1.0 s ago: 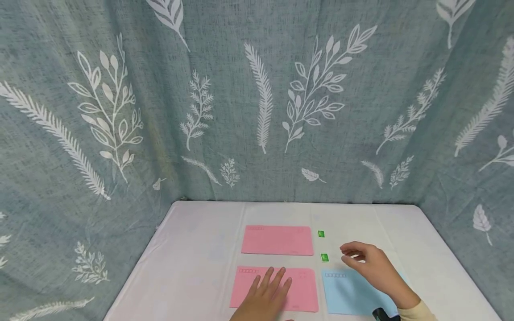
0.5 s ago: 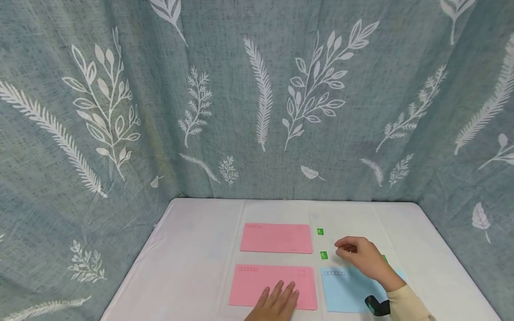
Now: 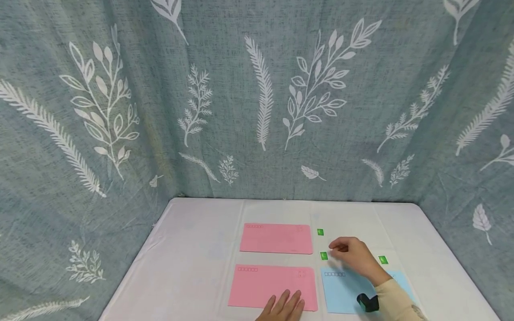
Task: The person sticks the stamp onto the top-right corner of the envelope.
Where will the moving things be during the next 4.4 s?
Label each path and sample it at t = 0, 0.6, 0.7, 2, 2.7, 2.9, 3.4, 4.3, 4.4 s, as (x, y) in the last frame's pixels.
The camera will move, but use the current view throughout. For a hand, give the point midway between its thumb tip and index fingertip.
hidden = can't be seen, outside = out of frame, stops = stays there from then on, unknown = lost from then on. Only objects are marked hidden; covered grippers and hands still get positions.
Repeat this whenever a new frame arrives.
green postage stamp: (324, 256) (323, 255) (324, 256) (324, 255) (318, 257) (314, 258) (306, 263) (295, 269) (294, 269)
right hand: (317, 247) (313, 251) (313, 251) (313, 248) (309, 249) (305, 250) (296, 254) (286, 260) (286, 261)

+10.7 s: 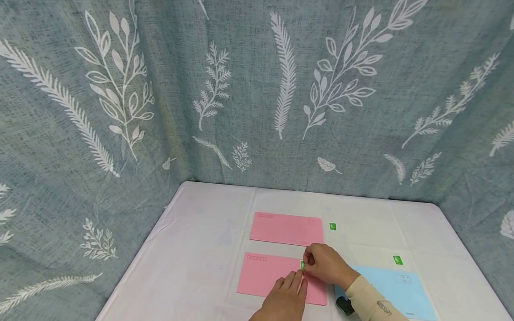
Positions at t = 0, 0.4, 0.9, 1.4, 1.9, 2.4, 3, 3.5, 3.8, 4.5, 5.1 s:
left hand: (296, 296) (296, 296) (297, 297) (296, 295) (301, 294) (288, 240) (291, 241) stops
right hand: (293, 261) (294, 261) (294, 260) (294, 258) (297, 251) (297, 251) (297, 251) (305, 241) (318, 228) (322, 222) (321, 223)

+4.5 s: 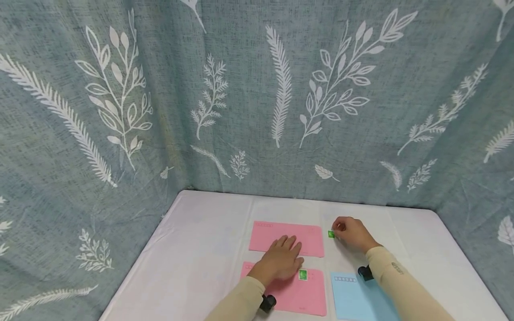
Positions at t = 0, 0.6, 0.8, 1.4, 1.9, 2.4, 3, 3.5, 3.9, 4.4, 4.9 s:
green postage stamp: (331, 235) (331, 234) (330, 236) (331, 235) (325, 233) (310, 229) (305, 229) stops
right hand: (321, 229) (320, 230) (320, 230) (320, 229) (315, 226) (301, 222) (296, 221) (295, 221) (294, 222) stops

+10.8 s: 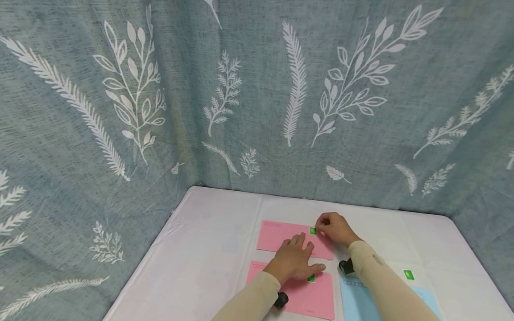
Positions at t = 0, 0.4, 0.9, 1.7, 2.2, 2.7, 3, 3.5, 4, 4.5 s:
green postage stamp: (409, 275) (409, 275) (409, 275) (409, 275) (410, 273) (411, 273) (411, 273) (412, 291) stops
left hand: (307, 251) (307, 250) (307, 249) outside outside outside outside outside outside outside
right hand: (305, 224) (312, 221) (325, 223) (390, 256) (393, 264) (395, 265) (394, 264) (395, 276) stops

